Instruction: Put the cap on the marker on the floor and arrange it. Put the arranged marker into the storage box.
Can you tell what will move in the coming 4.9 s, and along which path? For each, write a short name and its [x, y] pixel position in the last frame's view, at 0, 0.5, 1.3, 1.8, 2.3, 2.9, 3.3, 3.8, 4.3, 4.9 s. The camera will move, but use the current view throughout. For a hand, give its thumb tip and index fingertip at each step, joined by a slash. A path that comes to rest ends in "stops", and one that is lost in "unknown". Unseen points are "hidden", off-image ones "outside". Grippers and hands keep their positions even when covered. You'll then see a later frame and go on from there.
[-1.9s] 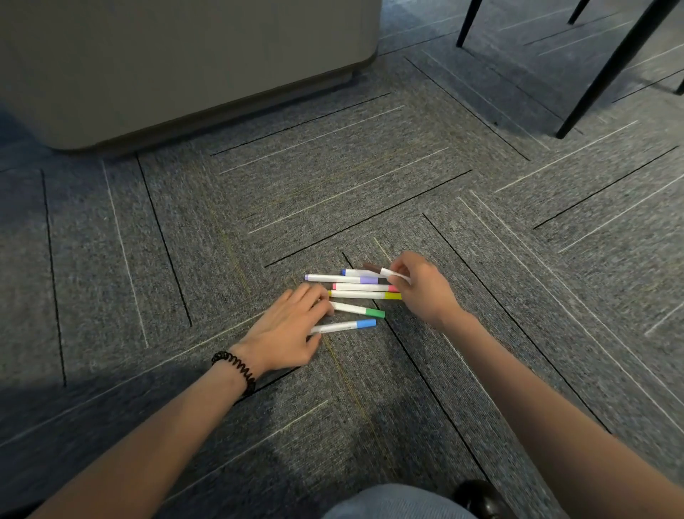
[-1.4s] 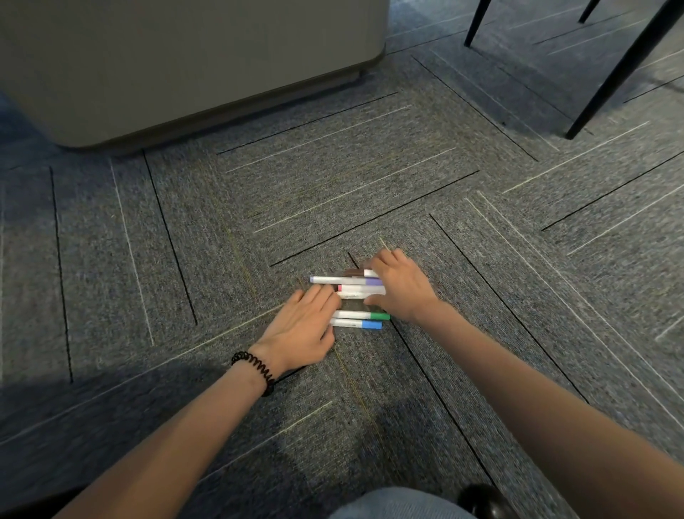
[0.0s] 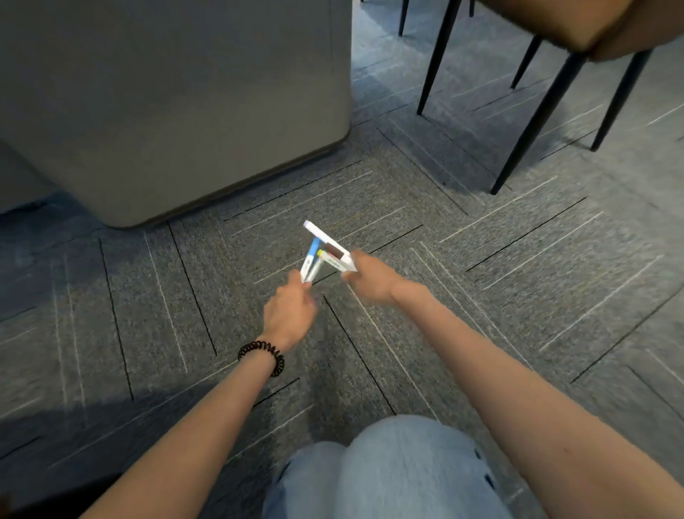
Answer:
light blue marker: [310, 259] outside hidden hidden hidden hidden hidden hidden hidden hidden
green marker: [314, 270] outside hidden hidden hidden outside outside outside outside outside
lemon yellow marker: [335, 261] outside hidden hidden hidden hidden outside hidden hidden outside
purple marker: [327, 240] outside hidden hidden hidden hidden outside outside outside outside
dark brown marker: [341, 256] outside hidden hidden hidden hidden hidden outside outside outside
left hand: [305, 283]/[303, 285] outside unknown
right hand: [344, 272]/[347, 264] outside unknown

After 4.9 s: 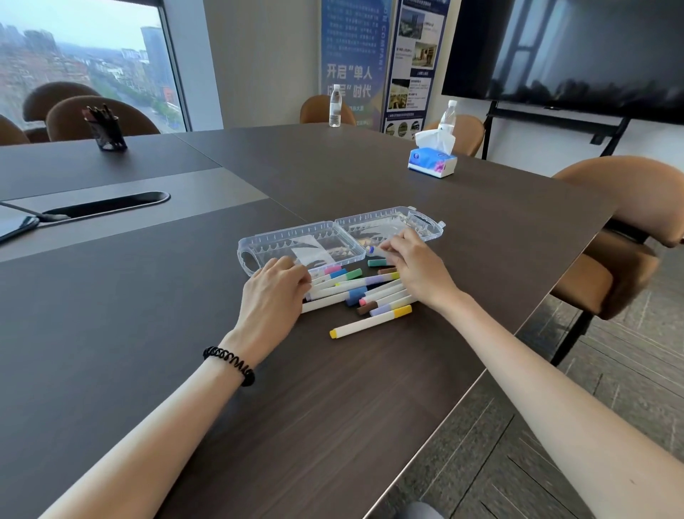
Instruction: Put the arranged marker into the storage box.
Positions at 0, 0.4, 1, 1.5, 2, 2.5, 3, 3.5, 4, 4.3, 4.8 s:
light blue marker: [331, 300] [331, 300] [331, 300] [331, 300] [344, 307] [277, 245] [222, 227] stops
royal blue marker: [383, 253] [378, 242] [381, 267] [382, 277] [402, 255] [357, 232] [259, 227] [256, 235] [262, 230] [268, 224] [268, 236]
navy marker: [364, 296] [364, 296] [364, 296] [377, 284] [390, 252] [344, 237] [267, 236] [264, 260] stops
medium blue marker: [326, 278] [320, 280] [313, 286] [309, 281] [324, 285] [247, 241] [206, 239] stops
left hand: [303, 276]/[306, 282] [311, 288]/[300, 281] [315, 293]/[296, 287] [312, 282]/[295, 278] [331, 307]/[313, 307] [256, 255]/[247, 274] [219, 244]/[217, 262] stops
right hand: [387, 251]/[381, 251] [384, 242]/[374, 242] [388, 288]/[387, 286] [384, 289]/[384, 287] [393, 261]/[420, 273] [348, 242]/[355, 254] [261, 239]/[272, 249] [253, 256]/[267, 253] [264, 257]/[273, 252] [285, 233]/[282, 228] [287, 239]/[272, 242]

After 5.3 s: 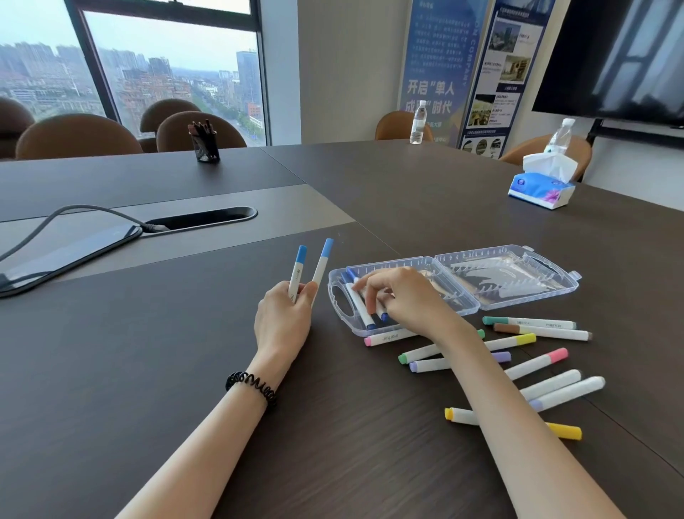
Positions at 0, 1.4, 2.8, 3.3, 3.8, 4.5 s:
light blue marker: [322, 264] [425, 287] [408, 273] [390, 291] [394, 294] [405, 303]
royal blue marker: [367, 295] [379, 302] stops
medium blue marker: [297, 273] hidden [385, 298] stops
left hand: [309, 277]/[308, 296] [356, 272]/[365, 278] [354, 281]/[349, 251] [352, 283]/[346, 259] [352, 284]/[346, 263] [382, 293]/[388, 275]
right hand: [388, 295]/[371, 314] [413, 258]/[413, 267] [397, 267]/[401, 267] [379, 278]/[379, 274] [379, 285]/[376, 273] [413, 271]/[398, 264]

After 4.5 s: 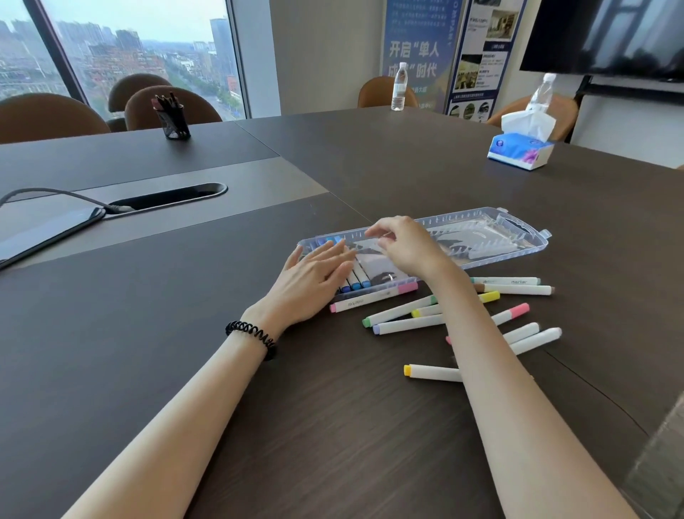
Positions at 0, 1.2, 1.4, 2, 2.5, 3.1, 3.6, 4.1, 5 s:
coral pink marker: [496, 320] [487, 334] [490, 337] [482, 296] [464, 258] hidden hidden [409, 221] [385, 233]
dark brown marker: [516, 336] [485, 342] [500, 332] [472, 294] [457, 239] [407, 210] [398, 211] [411, 211] [384, 222]
golden yellow marker: [454, 375] [494, 395] [473, 351] [412, 278] [406, 291] [357, 241] [370, 247] [372, 243] [369, 228]
lavender marker: [531, 342] [494, 347] [494, 347] [487, 309] [473, 275] [415, 247] [405, 243] [409, 253] [385, 262]
left hand: [348, 261]/[356, 243] [461, 369]/[447, 363] [428, 328]/[413, 330] [377, 273]/[373, 280] [368, 282]/[368, 291] [336, 250]/[325, 266] [361, 247]/[341, 275] [370, 260]/[355, 242] [368, 266]/[348, 235]
right hand: [380, 237]/[365, 231] [498, 353]/[482, 330] [496, 351]/[499, 336] [489, 311]/[488, 309] [463, 264]/[456, 264] [402, 222]/[400, 228] [393, 217]/[398, 234] [402, 220]/[407, 236] [367, 249]/[385, 245]

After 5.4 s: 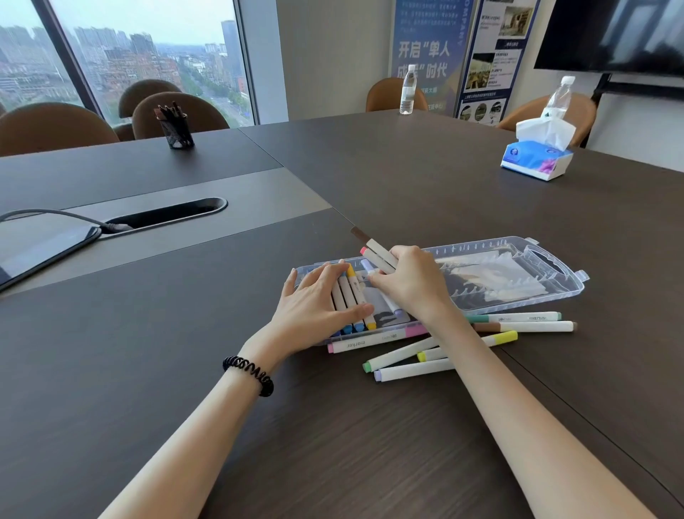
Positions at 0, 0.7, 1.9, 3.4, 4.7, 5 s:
coral pink marker: [378, 262] [397, 256] [406, 281] [400, 288] stops
dark brown marker: [375, 247] [397, 245] [409, 268] [442, 254] [420, 285] [420, 286]
left hand: [370, 299]/[348, 261] [370, 300]/[348, 262] [370, 301]/[349, 262] [404, 294]/[412, 268] [401, 294]/[404, 286] [395, 292]/[402, 288]
right hand: [369, 266]/[382, 267] [387, 258]/[394, 268] [420, 273]/[395, 280] [427, 256]/[442, 274] [410, 277]/[417, 279] [411, 276]/[417, 277]

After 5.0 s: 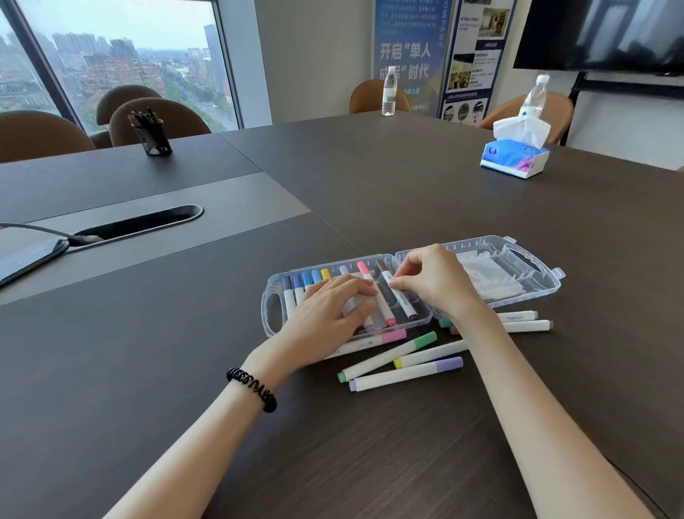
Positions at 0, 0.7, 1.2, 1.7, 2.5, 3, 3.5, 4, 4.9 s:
green marker: [387, 356] [387, 356] [411, 368] [389, 360] [429, 355] [375, 316] [339, 295] [346, 276] [355, 288]
lemon yellow marker: [436, 352] [436, 352] [436, 352] [436, 352] [452, 368] [381, 296] [327, 305] [340, 318] [343, 320]
purple marker: [406, 375] [406, 375] [418, 378] [378, 365] [416, 349] [365, 313] [330, 289] [335, 275] [343, 290]
teal marker: [500, 318] [500, 318] [505, 365] [514, 376] [611, 393] [555, 334] [400, 260] [397, 251] [403, 251]
light brown marker: [510, 327] [510, 327] [509, 374] [514, 386] [582, 401] [533, 345] [389, 276] [388, 263] [394, 263]
left hand: [370, 298]/[378, 293] [426, 362]/[410, 350] [419, 388]/[409, 361] [374, 381]/[386, 351] [462, 395]/[416, 380] [379, 327]/[353, 356] [319, 304]/[306, 327] [340, 278]/[320, 299] [364, 294]/[351, 289]
right hand: [388, 280]/[394, 281] [450, 290]/[457, 293] [479, 343]/[473, 328] [471, 340]/[479, 333] [504, 325]/[524, 347] [492, 306]/[495, 318] [383, 252]/[388, 268] [384, 252]/[390, 269] [389, 255]/[391, 260]

